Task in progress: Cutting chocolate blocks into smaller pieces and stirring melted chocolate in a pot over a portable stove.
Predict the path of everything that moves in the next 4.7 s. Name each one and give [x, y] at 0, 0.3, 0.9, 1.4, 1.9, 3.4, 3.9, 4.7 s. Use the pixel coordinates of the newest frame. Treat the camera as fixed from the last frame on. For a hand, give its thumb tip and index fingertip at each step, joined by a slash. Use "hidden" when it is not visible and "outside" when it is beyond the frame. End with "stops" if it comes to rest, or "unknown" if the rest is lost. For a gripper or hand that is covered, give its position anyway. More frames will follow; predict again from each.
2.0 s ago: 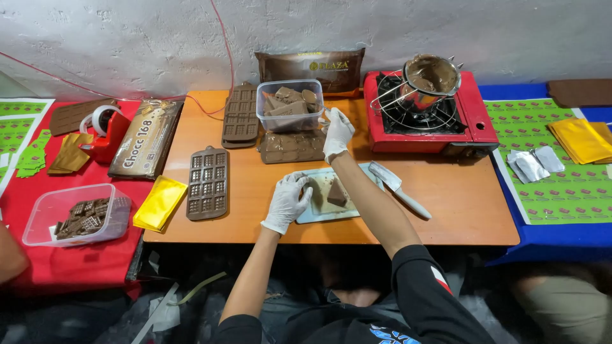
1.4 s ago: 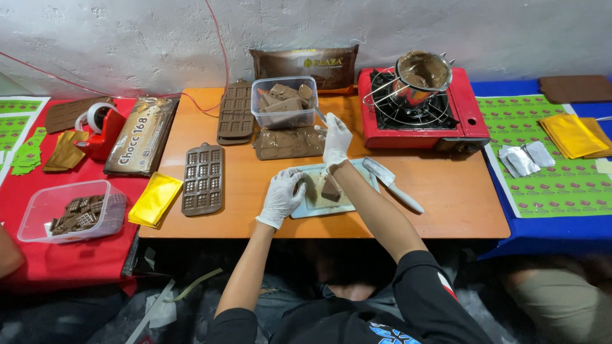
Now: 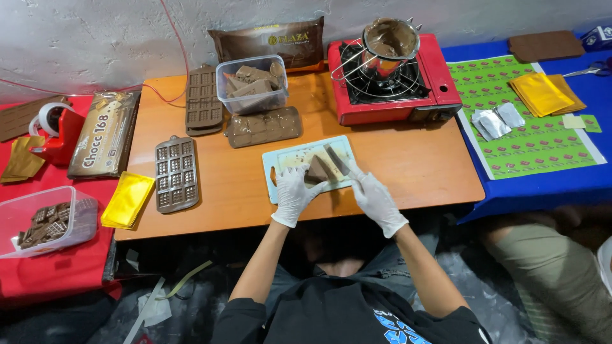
kitchen knife with pale handle: [344, 166] [332, 168] [327, 169] [323, 166] [322, 164] [329, 164] [327, 170] [324, 173]
left hand: [330, 186]/[308, 166] [328, 185]/[307, 166] [320, 185]/[307, 164] [321, 188]/[308, 165] [320, 188]/[309, 165] [322, 187]/[308, 167] [319, 184]/[308, 166] [317, 185]/[309, 165]
right hand: [352, 183]/[349, 167] [339, 187]/[337, 178] [335, 186]/[339, 187] [338, 193]/[329, 169] [338, 191]/[329, 168] [337, 179]/[334, 165] [341, 192]/[335, 171] [340, 198]/[330, 172]

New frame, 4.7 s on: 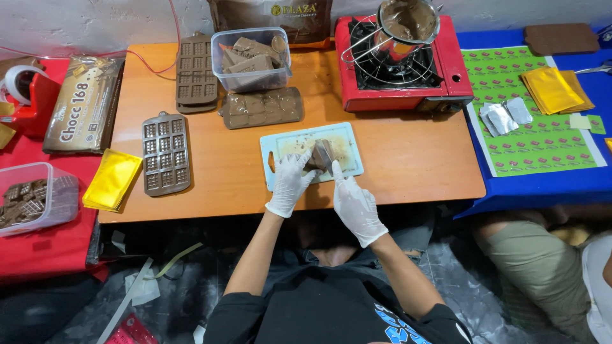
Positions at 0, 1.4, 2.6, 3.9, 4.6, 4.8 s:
kitchen knife with pale handle: [329, 162] [325, 150] [340, 164] [327, 161] [326, 156] [325, 154]
right hand: [344, 189]/[335, 162] [336, 180]/[329, 153] [348, 183]/[347, 175] [340, 192]/[331, 163] [338, 186]/[329, 159] [336, 184]/[328, 157]

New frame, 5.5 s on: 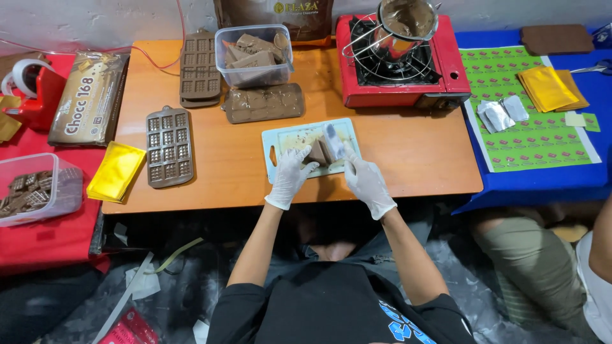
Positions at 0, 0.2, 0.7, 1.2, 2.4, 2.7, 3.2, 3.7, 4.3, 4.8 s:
kitchen knife with pale handle: [338, 148] [334, 151] [327, 154] [326, 152] [325, 148] [323, 147] [326, 146] [337, 143] [336, 146] [329, 150]
right hand: [346, 165]/[344, 148] [342, 172]/[340, 156] [336, 177]/[333, 154] [339, 179]/[330, 152] [336, 180]/[329, 151] [335, 178]/[327, 150] [336, 172]/[331, 146] [343, 163]/[345, 143] [350, 155]/[344, 145] [339, 169]/[336, 149]

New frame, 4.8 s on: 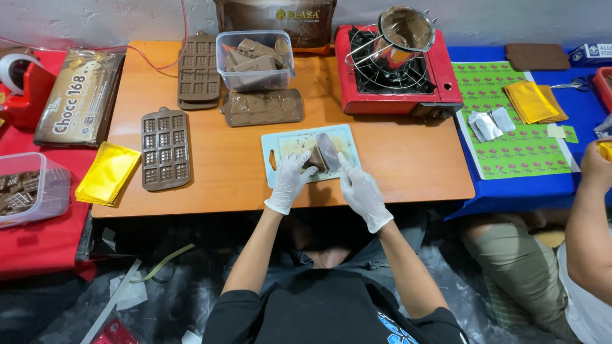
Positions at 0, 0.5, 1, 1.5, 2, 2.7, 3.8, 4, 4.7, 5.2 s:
right hand: [342, 176]/[339, 156] [338, 178]/[332, 156] [337, 182]/[331, 157] [339, 184]/[332, 158] [340, 183]/[331, 157] [335, 178]/[327, 153] [334, 169]/[333, 148] [338, 168]/[336, 148] [338, 183]/[332, 159] [338, 186]/[330, 160]

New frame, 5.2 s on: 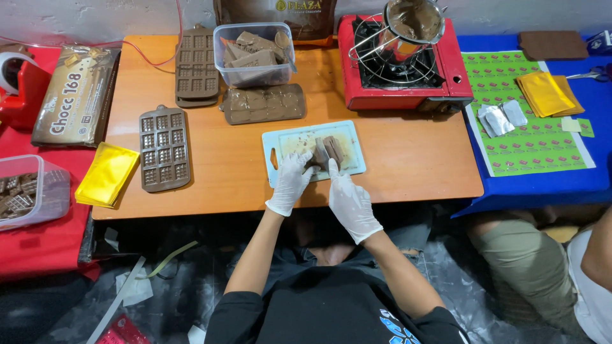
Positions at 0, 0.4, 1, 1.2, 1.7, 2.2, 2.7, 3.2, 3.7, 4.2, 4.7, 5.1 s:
right hand: [339, 187]/[332, 160] [340, 186]/[330, 158] [338, 181]/[327, 155] [339, 190]/[328, 164] [338, 186]/[329, 160] [338, 189]/[330, 162] [336, 174]/[333, 150] [338, 182]/[335, 158] [337, 186]/[329, 160] [337, 188]/[325, 159] [334, 185]/[322, 158] [333, 178]/[322, 153]

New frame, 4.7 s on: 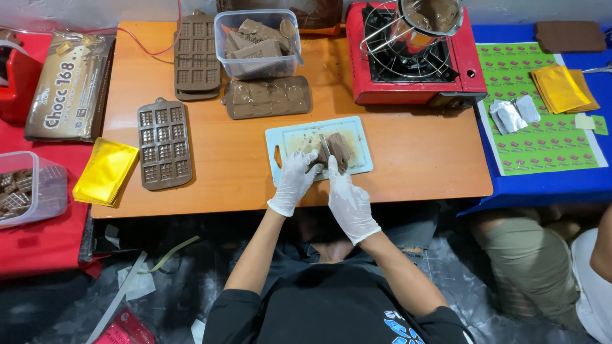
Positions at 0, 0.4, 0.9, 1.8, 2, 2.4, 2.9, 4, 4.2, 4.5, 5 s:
right hand: [341, 186]/[329, 157] [339, 178]/[329, 152] [346, 192]/[336, 163] [339, 190]/[335, 163] [338, 179]/[335, 153] [347, 178]/[346, 149] [344, 186]/[338, 158] [343, 189]/[333, 158] [342, 185]/[333, 155] [340, 177]/[331, 149] [346, 182]/[339, 155]

